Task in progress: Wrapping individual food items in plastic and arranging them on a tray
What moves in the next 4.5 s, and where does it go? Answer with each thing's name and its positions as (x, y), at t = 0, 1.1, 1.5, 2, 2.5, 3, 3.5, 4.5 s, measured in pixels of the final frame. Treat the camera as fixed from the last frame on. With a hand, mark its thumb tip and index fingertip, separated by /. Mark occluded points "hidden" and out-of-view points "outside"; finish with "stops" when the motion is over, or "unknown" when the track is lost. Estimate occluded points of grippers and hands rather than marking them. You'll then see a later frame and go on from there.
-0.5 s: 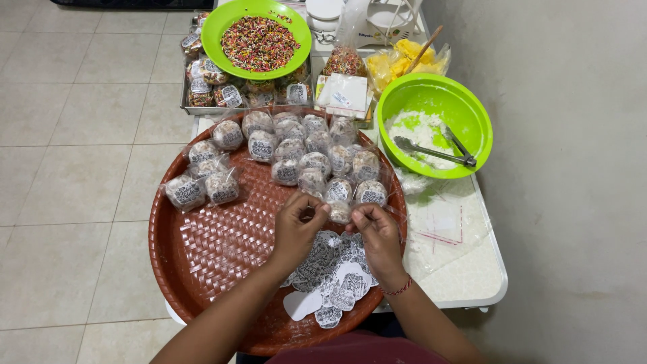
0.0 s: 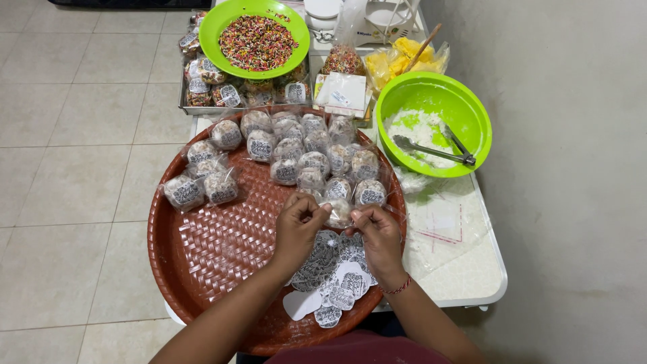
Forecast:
plastic-wrapped powdered pastry ball: (339, 213) (339, 213) (341, 214) (340, 221) (319, 210) (223, 202) (187, 215) hidden
left hand: (328, 208)/(317, 223) (328, 212)/(313, 209) (325, 214)/(317, 202) (325, 231)/(344, 195) (315, 214)/(315, 195) (215, 209)/(211, 193) (179, 216)/(175, 201) (208, 192)/(178, 172)
right hand: (356, 211)/(355, 223) (355, 217)/(375, 214) (359, 216)/(381, 210) (364, 218)/(378, 211) (362, 215)/(369, 212) (358, 218)/(366, 213) (356, 220)/(364, 214) (320, 231)/(326, 222)

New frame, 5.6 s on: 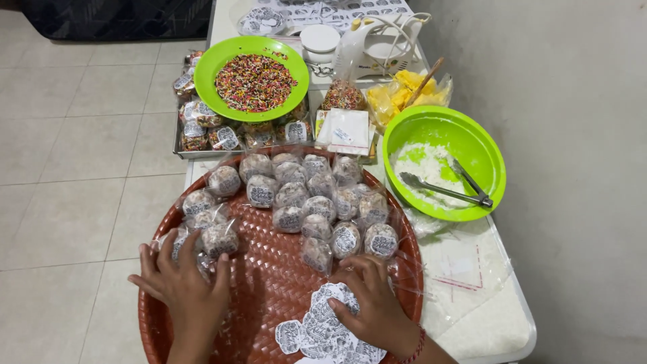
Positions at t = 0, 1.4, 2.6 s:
left hand: (225, 261)/(202, 236) (216, 216)/(209, 201) (206, 212)/(201, 198)
right hand: (330, 301)/(332, 282) (325, 279)/(326, 264) (323, 282)/(324, 267)

